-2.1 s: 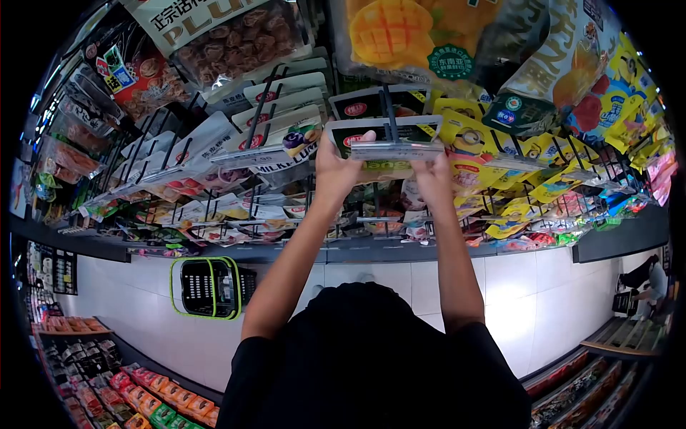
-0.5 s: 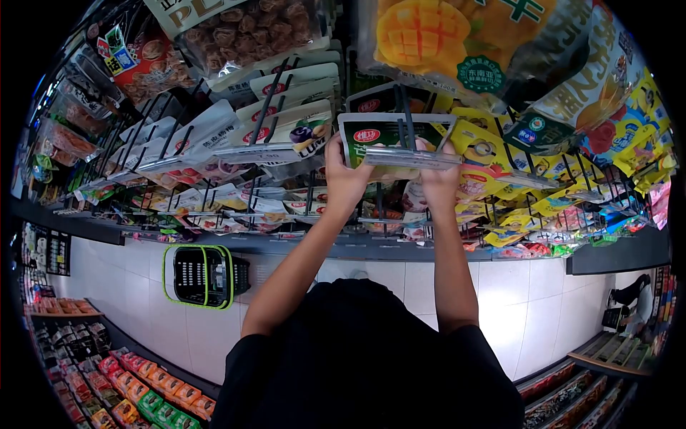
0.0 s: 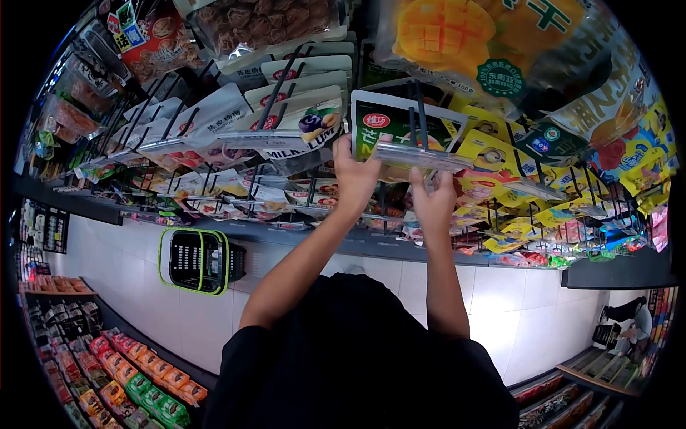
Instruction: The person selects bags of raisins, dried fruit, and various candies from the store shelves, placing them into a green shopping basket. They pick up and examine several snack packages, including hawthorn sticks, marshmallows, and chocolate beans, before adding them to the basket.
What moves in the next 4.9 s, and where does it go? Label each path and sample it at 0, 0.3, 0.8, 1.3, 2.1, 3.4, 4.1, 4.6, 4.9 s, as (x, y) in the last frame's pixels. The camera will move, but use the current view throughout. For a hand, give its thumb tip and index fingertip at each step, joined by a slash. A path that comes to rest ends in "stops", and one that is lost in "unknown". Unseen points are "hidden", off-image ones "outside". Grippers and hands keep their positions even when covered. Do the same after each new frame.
green dried mango bag: (404, 137) (395, 135) (384, 149) stops
green raisin bag: hidden hidden (220, 265) (220, 265) (220, 265) (220, 265) (219, 267) (201, 265) (179, 262)
left hand: (385, 142)/(363, 140) (384, 158)/(354, 143) (276, 276)/(277, 278) (292, 346)/(296, 349) (170, 293)/(174, 296) (182, 311)/(186, 307) stops
right hand: (416, 170)/(434, 156) (417, 188)/(435, 171) (331, 276)/(330, 272) (350, 269)/(352, 271) (225, 281)/(229, 280) (206, 268)/(208, 268) (231, 262)/(235, 257) (206, 266)/(210, 266) (181, 262)/(185, 264)

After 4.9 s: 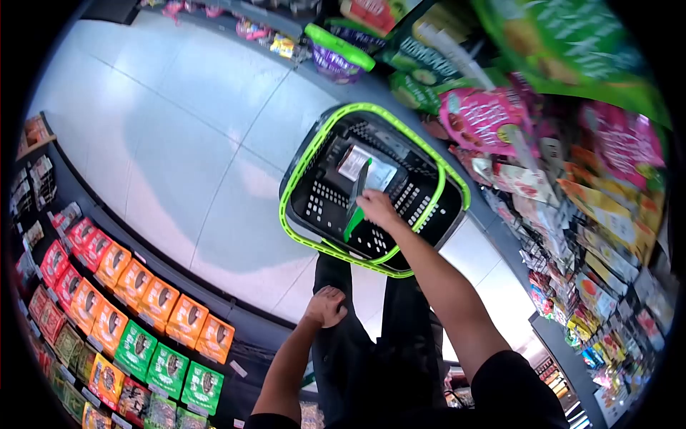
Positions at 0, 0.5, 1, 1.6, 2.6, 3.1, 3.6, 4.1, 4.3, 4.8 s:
green raisin bag: (357, 199) (393, 325) (500, 384) (532, 376) (566, 336) (562, 334) (557, 316) (566, 301) (567, 298) (567, 293)
left hand: (344, 307)/(342, 296) (379, 342)/(378, 315) (514, 426)/(513, 420) (550, 418)/(553, 408) (590, 375)/(592, 366) (588, 365)/(588, 360) (587, 347)/(582, 341) (593, 334)/(591, 328) stops
right hand: (358, 198)/(362, 204) (435, 357)/(427, 361) (552, 408)/(543, 406) (530, 421)/(532, 409) (575, 378)/(576, 367) (576, 365)/(578, 360) (577, 345)/(574, 341) (590, 336)/(584, 335) (590, 335)/(585, 332) (591, 331)/(586, 329)

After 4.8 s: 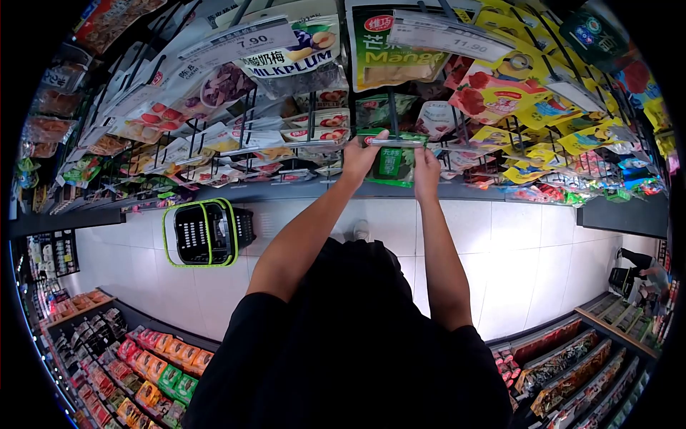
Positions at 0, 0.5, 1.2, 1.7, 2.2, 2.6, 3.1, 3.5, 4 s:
green raisin bag: (391, 159) (388, 153) (392, 140) (386, 130) stops
left hand: (385, 133)/(378, 137) (381, 124)/(375, 130) (378, 125)/(370, 126) (281, 266)/(274, 271) (282, 303)/(279, 305) (230, 277)/(232, 276) (207, 250)/(198, 249) (209, 246)/(216, 251) (230, 236)/(230, 240)
right hand: (418, 145)/(412, 154) (415, 135)/(411, 142) (416, 130)/(413, 131) (406, 273)/(407, 276) (357, 222)/(357, 223) (288, 256)/(290, 256) (247, 270)/(251, 270) (254, 265)/(261, 264) (238, 239)/(247, 237)

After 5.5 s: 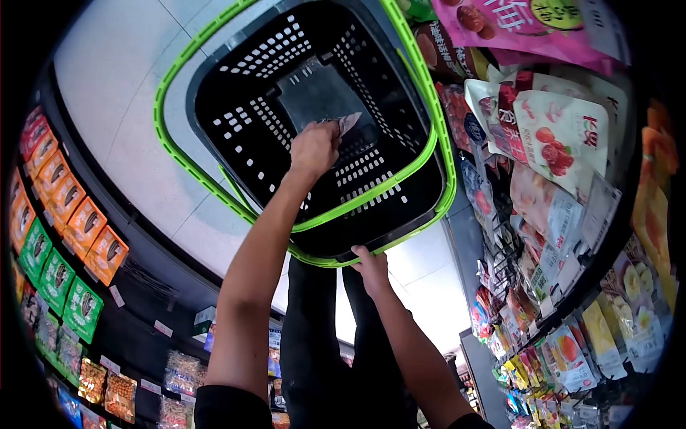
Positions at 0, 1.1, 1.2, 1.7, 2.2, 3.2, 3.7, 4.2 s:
white dried fruit pouch: (341, 127) outside outside outside outside (498, 427) (507, 417) (515, 401)
left hand: (335, 140)/(333, 137) outside outside outside outside (508, 428)/(511, 421) (517, 417)/(520, 408) (525, 405)/(528, 395)
right hand: (358, 247)/(358, 244) (492, 428)/(485, 425) outside outside outside (502, 423)/(503, 417) (507, 415)/(509, 409) (518, 400)/(517, 393)

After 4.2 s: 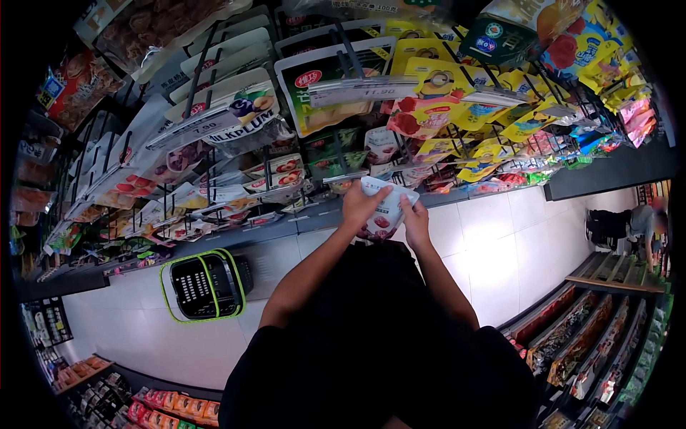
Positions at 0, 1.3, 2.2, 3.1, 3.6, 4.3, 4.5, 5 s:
white dried fruit pouch: (384, 209) (400, 172) (396, 163) (390, 160) stops
left hand: (389, 189)/(374, 187) (398, 158)/(381, 157) (389, 155)/(373, 161) (305, 270)/(299, 275) (312, 284)/(308, 287) (292, 344)/(291, 342) (285, 351)/(284, 350) (240, 361)/(258, 358)
right hand: (405, 197)/(399, 196) (418, 161)/(414, 160) (413, 154)/(406, 158) (413, 262)/(419, 264) (407, 285)/(409, 288) (371, 332)/(375, 332) (365, 333)/(366, 337) (334, 326)/(337, 328)

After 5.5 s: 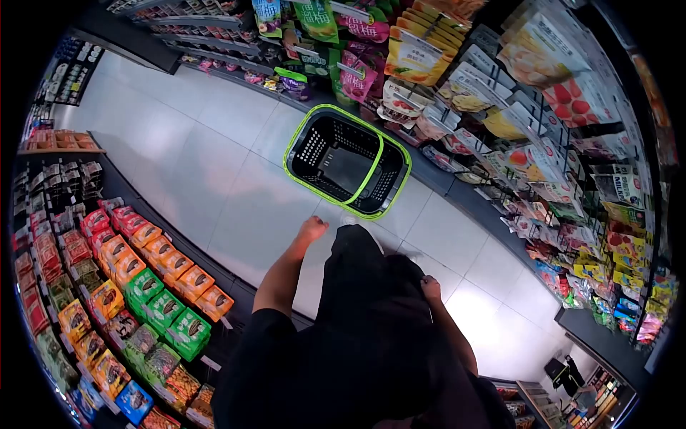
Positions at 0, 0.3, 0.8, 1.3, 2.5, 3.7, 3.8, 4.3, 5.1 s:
black shopping basket with green handles: (347, 161) (347, 161) (347, 161) (360, 157) (394, 212) (437, 235) (442, 240) (480, 277) (541, 315)
left hand: (328, 224)/(320, 224) (302, 181)/(286, 178) (293, 162)/(282, 164) (310, 162)/(307, 166) (463, 250)/(453, 253) (492, 275)/(488, 277) (497, 273)/(493, 275) (522, 294)/(519, 297) (557, 327)/(555, 331)
right hand: (420, 279)/(422, 278) (409, 286)/(411, 284) (402, 292)/(405, 293) (399, 291)/(400, 291) (419, 322)/(416, 320) (464, 358)/(458, 358) (477, 360)/(472, 358) (498, 357)/(496, 354) (521, 351)/(519, 350)

